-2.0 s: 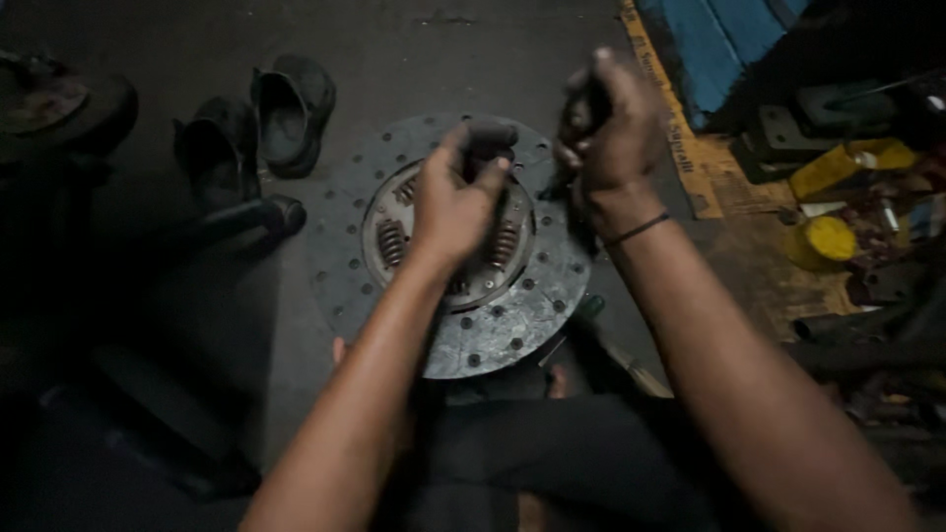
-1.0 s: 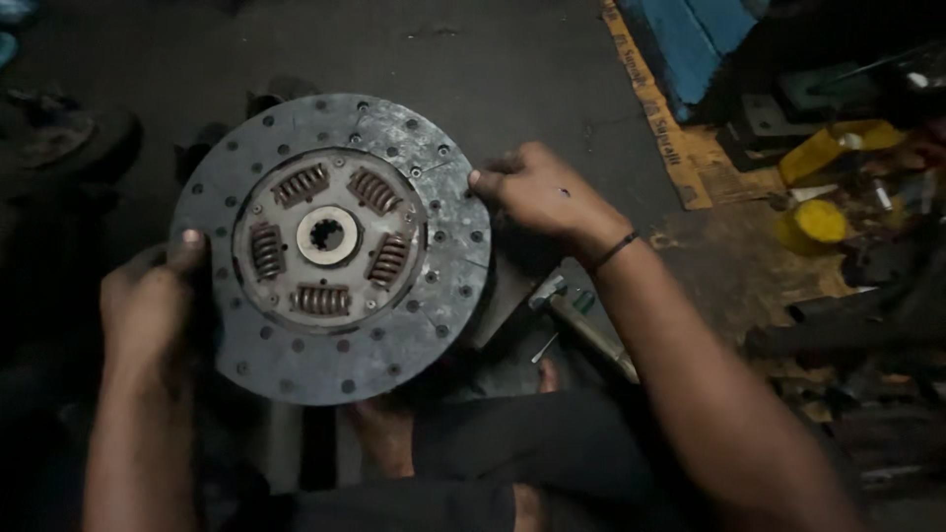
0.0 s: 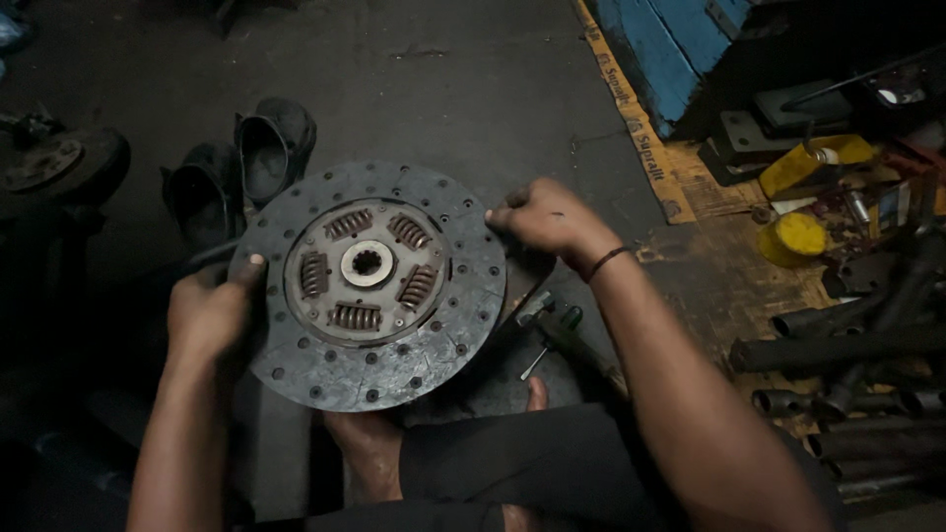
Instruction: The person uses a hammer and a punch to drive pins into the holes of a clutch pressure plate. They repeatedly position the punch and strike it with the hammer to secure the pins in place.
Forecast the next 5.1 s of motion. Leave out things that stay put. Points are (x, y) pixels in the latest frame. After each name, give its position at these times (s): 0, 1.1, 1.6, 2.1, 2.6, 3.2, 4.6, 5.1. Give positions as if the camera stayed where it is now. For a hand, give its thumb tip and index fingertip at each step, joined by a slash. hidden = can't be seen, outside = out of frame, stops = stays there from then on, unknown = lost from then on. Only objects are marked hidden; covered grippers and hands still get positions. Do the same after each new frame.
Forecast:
round clutch plate with springs: (367, 278) (392, 278) (376, 290) (370, 279) stops
hammer with wooden handle: (569, 343) (569, 343) (569, 343) (569, 343) (569, 343) (569, 343) (566, 124) (533, 152)
short steel punch: hidden hidden hidden (581, 136) (513, 177) (453, 214) (484, 198) (489, 201)
left hand: (257, 261)/(248, 274) (359, 252)/(305, 231) (491, 313)/(441, 201) (495, 324)/(445, 221) (497, 313)/(447, 203) (487, 228)/(468, 222) (489, 212)/(470, 208) (494, 218)/(470, 213)
right hand: (490, 217)/(501, 227) (502, 230)/(524, 228) (510, 249)/(549, 255) (594, 86)/(588, 144) (463, 148)/(464, 190) (505, 183)/(499, 187) (585, 192)/(597, 105) (560, 195)/(572, 149)

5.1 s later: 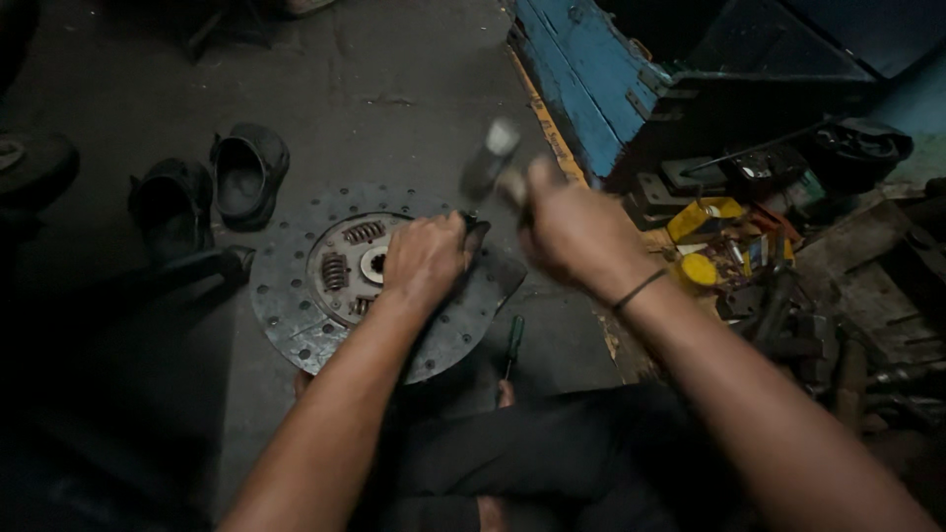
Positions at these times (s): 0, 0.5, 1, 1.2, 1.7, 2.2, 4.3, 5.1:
hammer with wooden handle: (514, 185) (511, 209) (611, 126) (528, 215) (507, 210) (602, 150) hidden (524, 188)
right hand: (537, 218)/(547, 183) (540, 232)/(546, 197) (639, 98)/(673, 32) (564, 245)/(559, 207) (542, 215)/(540, 196) (659, 49)/outside (558, 152)/(573, 111) (574, 221)/(571, 170)

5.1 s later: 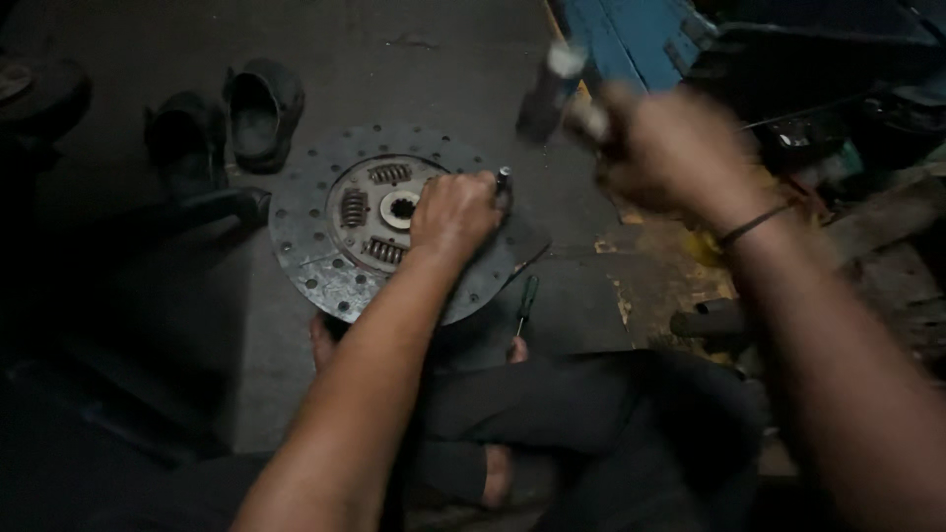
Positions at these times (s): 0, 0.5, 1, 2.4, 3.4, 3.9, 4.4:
hammer with wooden handle: (585, 118) (557, 169) (682, 58) (624, 77) hidden (561, 136) (551, 176)
right hand: (616, 176)/(620, 120) (562, 172)/(563, 114) outside (615, 139)/(620, 121) (769, 1)/outside (595, 182)/(594, 139) (572, 192)/(579, 164)

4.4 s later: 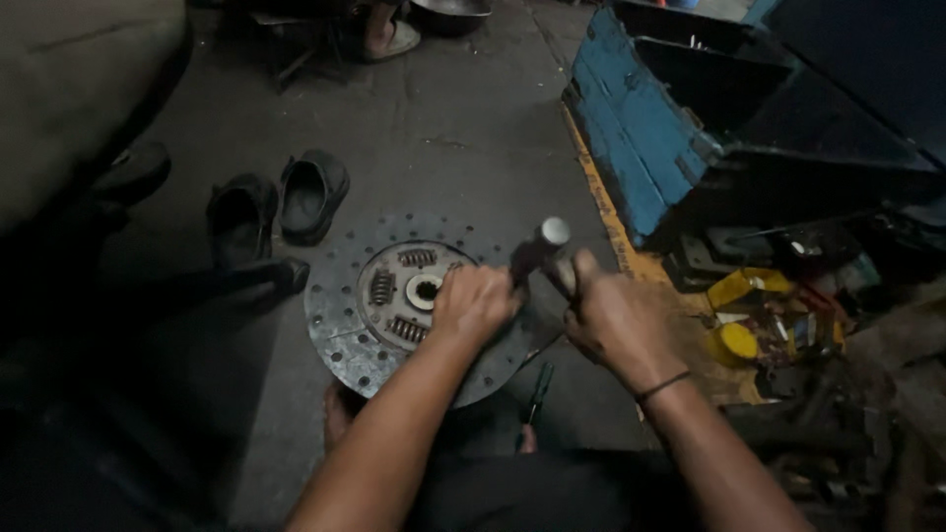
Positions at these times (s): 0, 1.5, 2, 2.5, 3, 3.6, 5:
hammer with wooden handle: (563, 275) (609, 245) (561, 270) (681, 207) (683, 196) (685, 182) (692, 227)
right hand: (582, 291)/(589, 266) (631, 287)/(626, 246) (596, 298)/(595, 271) (672, 212)/(683, 181) (735, 154)/(746, 153) (667, 247)/(689, 216) (680, 184)/(706, 150)

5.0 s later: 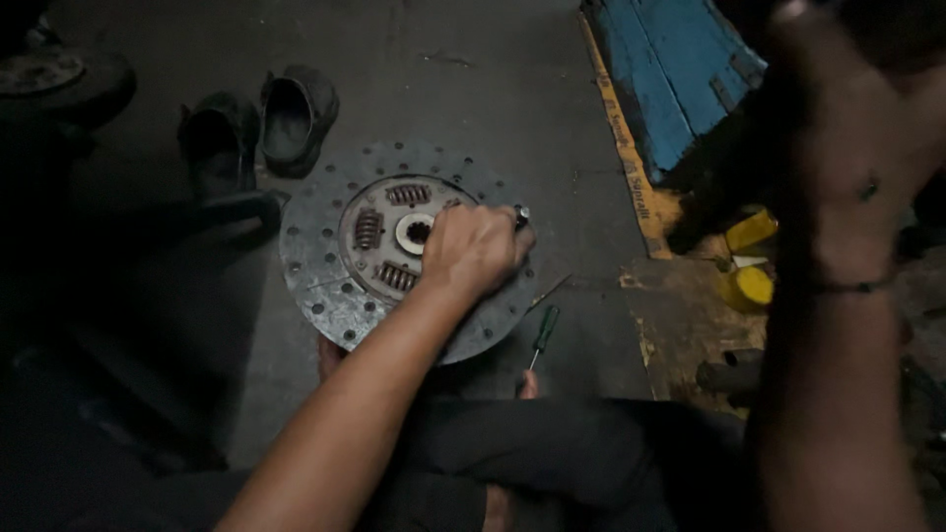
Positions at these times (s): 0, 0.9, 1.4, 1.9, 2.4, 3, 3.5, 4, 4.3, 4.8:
round clutch plate with springs: (409, 248) (409, 248) (409, 248) (409, 248) (409, 248) (406, 260) (408, 257) (403, 268) stops
hammer with wooden handle: (754, 155) (579, 212) (609, 234) (561, 308) (567, 305) (583, 298) stops
short steel punch: (520, 219) (514, 225) (505, 228) (505, 228) (502, 199) (496, 183) (492, 183) (509, 199) (512, 194) (507, 233)
left hand: (531, 234)/(504, 233) (515, 247)/(501, 232) (457, 228)/(429, 170) (451, 215)/(451, 200) (436, 186)/(424, 163) (465, 163)/(398, 126) (453, 159)/(391, 134) (462, 152)/(405, 148) (468, 153)/(410, 151) (447, 142)/(395, 155)
right hand: (737, 99)/(780, 50) (611, 239)/(607, 205) (591, 257)/(605, 244) (552, 304)/(560, 297) (516, 159)/(504, 175) (482, 171)/(497, 200) (504, 149)/(500, 183) (493, 185)/(494, 220) (493, 180)/(498, 207) (476, 270)/(499, 228)

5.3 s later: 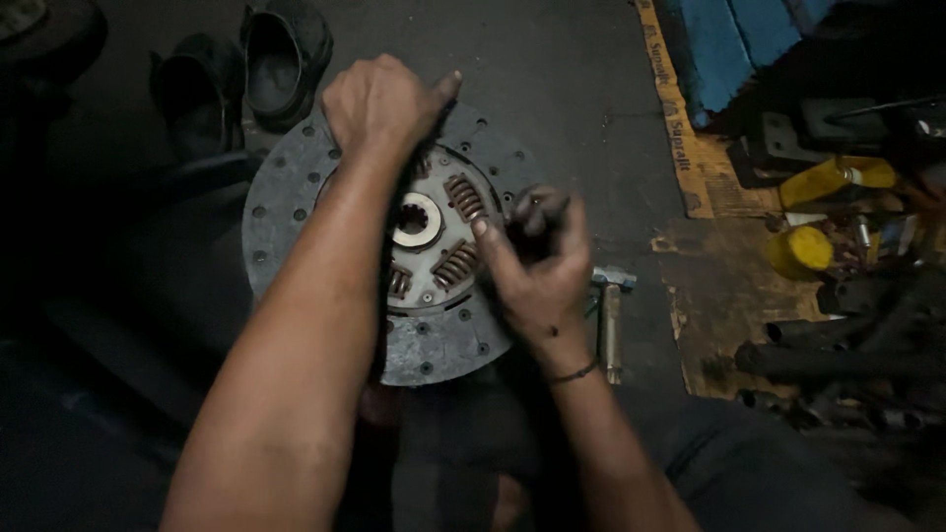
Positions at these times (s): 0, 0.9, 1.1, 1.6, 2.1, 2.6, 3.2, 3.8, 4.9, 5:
round clutch plate with springs: (402, 236) (410, 213) (402, 1) (491, 247) (469, 239) (465, 237) (470, 247) (469, 243) (461, 224) (468, 224)
hammer with wooden handle: (612, 318) (612, 318) (612, 318) (612, 318) (612, 318) (612, 318) (634, 328) (763, 175) (733, 190) (729, 179)
short steel punch: (525, 211) (555, 184) (655, 72) hidden hidden hidden hidden hidden hidden hidden
left hand: (455, 81)/(392, 95) (271, 127)/(278, 121) outside (303, 142)/(367, 153) (354, 192)/(344, 197) (364, 194)/(335, 196) (482, 104)/(418, 97) (463, 90)/(397, 141) (452, 90)/(379, 113) (454, 92)/(385, 113)
right hand: (486, 229)/(522, 214) (656, 151)/(586, 182) (872, 60)/(672, 52) (640, 243)/(644, 156) (576, 237)/(605, 157) (654, 170)/(645, 174) (575, 309)/(578, 309) (653, 163)/(656, 185) (597, 210)/(623, 192) (600, 201)/(629, 179)

